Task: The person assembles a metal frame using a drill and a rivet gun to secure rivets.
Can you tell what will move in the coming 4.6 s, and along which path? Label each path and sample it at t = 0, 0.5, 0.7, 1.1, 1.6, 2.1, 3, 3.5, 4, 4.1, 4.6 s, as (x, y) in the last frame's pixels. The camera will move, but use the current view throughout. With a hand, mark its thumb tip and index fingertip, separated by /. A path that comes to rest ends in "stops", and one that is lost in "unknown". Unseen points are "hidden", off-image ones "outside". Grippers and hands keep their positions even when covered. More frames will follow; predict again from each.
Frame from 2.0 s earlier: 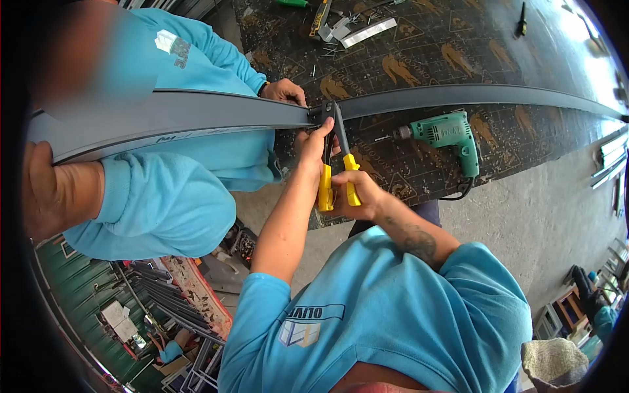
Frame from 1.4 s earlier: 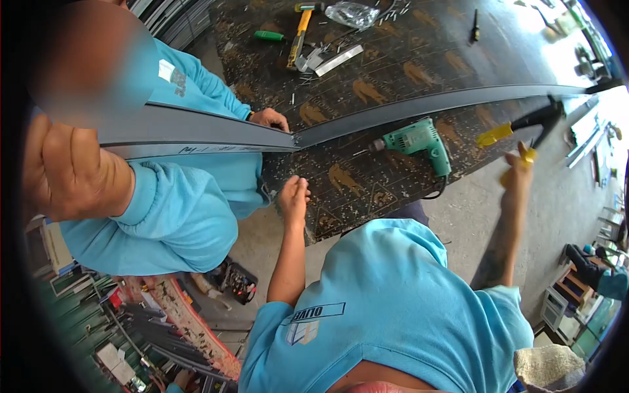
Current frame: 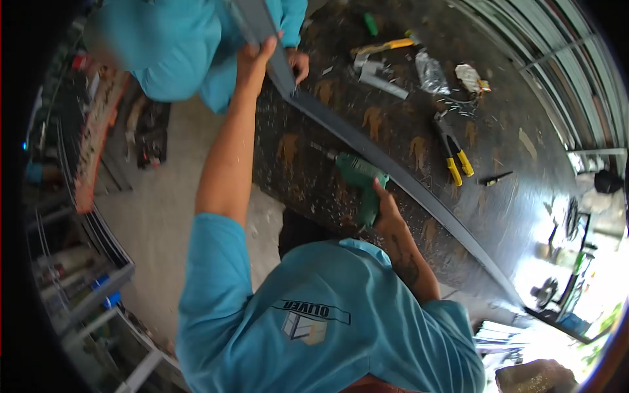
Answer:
green electric drill: (361, 175) (360, 133) (351, 125) (343, 117) (342, 116) (342, 115) (341, 108) (335, 116) (343, 103) stops
left hand: (275, 39)/(270, 32) (284, 53)/(287, 51) (268, 55)/(275, 49) (275, 57)/(277, 47) (283, 56)/(284, 49) (287, 56)/(289, 51) stops
right hand: (374, 180)/(363, 185) (370, 138)/(352, 135) (355, 133)/(341, 128) (346, 127)/(335, 123) (342, 124)/(329, 123) (341, 123)/(330, 124) (334, 114)/(327, 115) (327, 124)/(322, 124) (336, 110)/(332, 110) stops

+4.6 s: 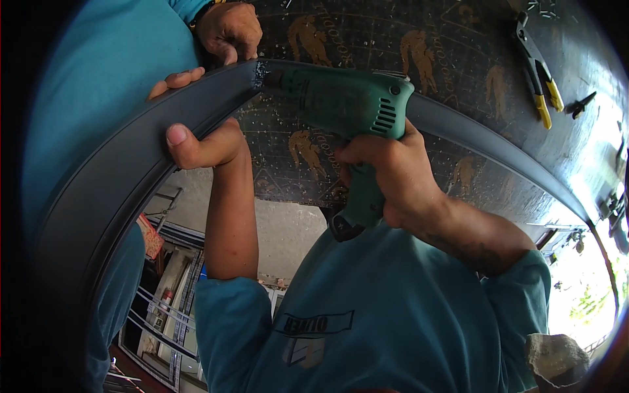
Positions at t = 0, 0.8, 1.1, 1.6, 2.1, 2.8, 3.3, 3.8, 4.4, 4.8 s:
yellow-handled rivet gun: (537, 72) (537, 72) (537, 72) (537, 72) (537, 72) (537, 72) (538, 68) (524, 127) (326, 248) (374, 261)
green electric drill: (351, 106) (347, 113) (346, 112) (333, 97) (362, 101) (384, 172) stops
left hand: (169, 124)/(179, 74) (165, 125)/(174, 75) (166, 123)/(174, 74) (168, 127)/(174, 77) (162, 131)/(163, 75) (258, 196)/(205, 177) (340, 227)/(311, 215) (419, 255)/(404, 215) (346, 262)/(327, 257) (378, 265)/(375, 271)
right hand: (347, 149)/(345, 123) (341, 157)/(345, 126) (339, 154)/(346, 125) (333, 140)/(331, 109) (372, 144)/(352, 122) (387, 200)/(382, 176) (542, 112)/(553, 100) (541, 220)/(535, 211) outside outside

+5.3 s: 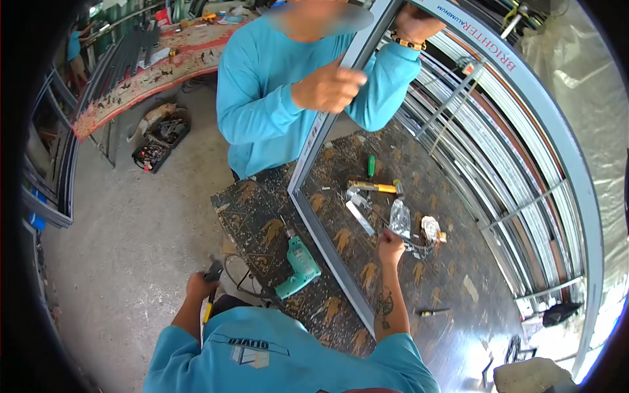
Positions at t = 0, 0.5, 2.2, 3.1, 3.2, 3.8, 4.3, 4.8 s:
yellow-handled rivet gun: (211, 287) (209, 293) (189, 275) (176, 271) (160, 279) (177, 271) (243, 263) (248, 265)
small metal rivet: hidden hidden hidden hidden hidden hidden (244, 229) (256, 243)
left hand: (219, 286)/(208, 283) (214, 307)/(209, 293) (183, 288)/(181, 278) (171, 284)/(168, 277) (172, 283)/(170, 275) (169, 280)/(168, 270) (241, 269)/(237, 259) (256, 270)/(252, 259)
right hand: (382, 237)/(385, 232) (249, 273)/(253, 267) unknown

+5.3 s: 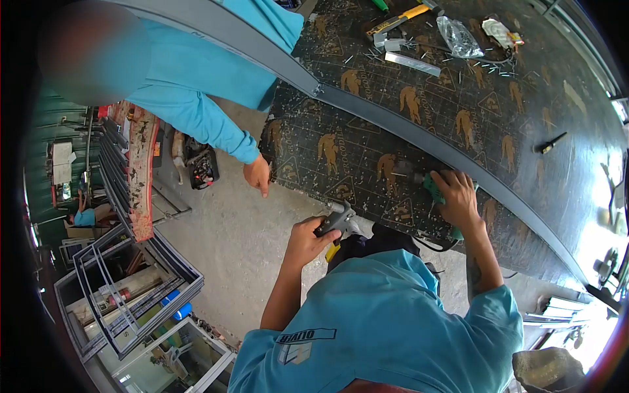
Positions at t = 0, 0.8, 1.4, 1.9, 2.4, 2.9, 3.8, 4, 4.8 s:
yellow-handled rivet gun: (335, 225) (329, 139) (322, 139) (318, 136) (312, 136) (311, 135) (316, 133) (317, 135) (323, 127)
left hand: (341, 231)/(330, 222) (333, 104)/(308, 101) (336, 96)/(310, 89) (338, 91)/(319, 87) (333, 93)/(322, 93) (335, 93)/(321, 92) (335, 87)/(324, 90) (339, 93)/(320, 91) (269, 204)/(263, 206)
right hand: (439, 205)/(430, 176) (330, 152)/(342, 124) (318, 146)/(334, 122) (313, 135)/(299, 138) (297, 144)/(294, 145) (295, 144)/(286, 141) (311, 141)/(307, 144) (317, 135)/(302, 141) (304, 140)/(303, 137)

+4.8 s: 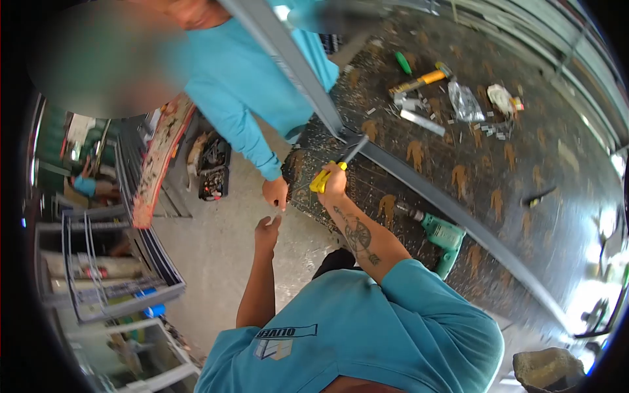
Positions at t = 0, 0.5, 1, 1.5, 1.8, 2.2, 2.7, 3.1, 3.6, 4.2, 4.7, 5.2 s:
yellow-handled rivet gun: (340, 163) (386, 199) (315, 263) (294, 289) (322, 284) (370, 229) (368, 212) stops
left hand: (281, 217)/(273, 219) (304, 290)/(304, 300) (291, 290)/(290, 289) (287, 310)/(289, 314) (278, 309)/(280, 314) (277, 298)/(280, 300) (293, 317)/(294, 310) (298, 289)/(300, 279) (322, 291)/(324, 287) (341, 301)/(339, 293) (361, 334)/(357, 320) (372, 332)/(380, 325)
right hand: (325, 168)/(324, 165) (361, 238)/(364, 226) (291, 305)/(298, 298) (264, 312)/(263, 308) (287, 323)/(292, 305) (343, 270)/(351, 255) (347, 296)/(348, 291) (351, 275)/(353, 268) (335, 282)/(339, 279) (320, 302)/(324, 302) (352, 327)/(357, 325) (345, 324)/(349, 320)

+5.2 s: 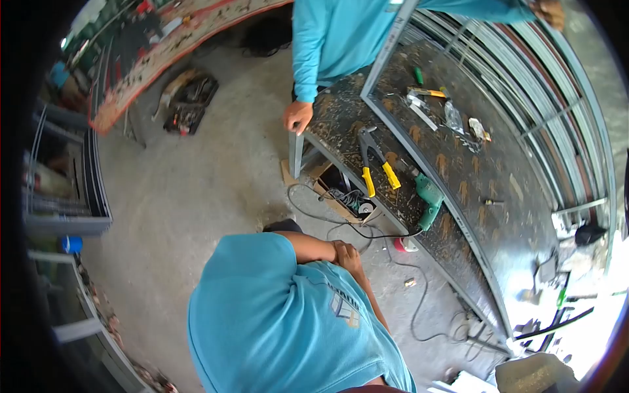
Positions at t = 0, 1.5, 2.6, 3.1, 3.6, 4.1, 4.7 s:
left hand: (357, 275)/(363, 270) (283, 232)/(278, 230) (285, 230)/(280, 227) (286, 227)/(281, 226) (289, 226)/(284, 226) (291, 225)/(286, 223) (294, 229)/(290, 228)
right hand: (337, 257)/(338, 257) (345, 288)/(346, 289) (347, 282)/(344, 286) (348, 279)/(346, 281) (350, 277)/(348, 278) (351, 270)/(349, 271) (351, 277)/(350, 276)

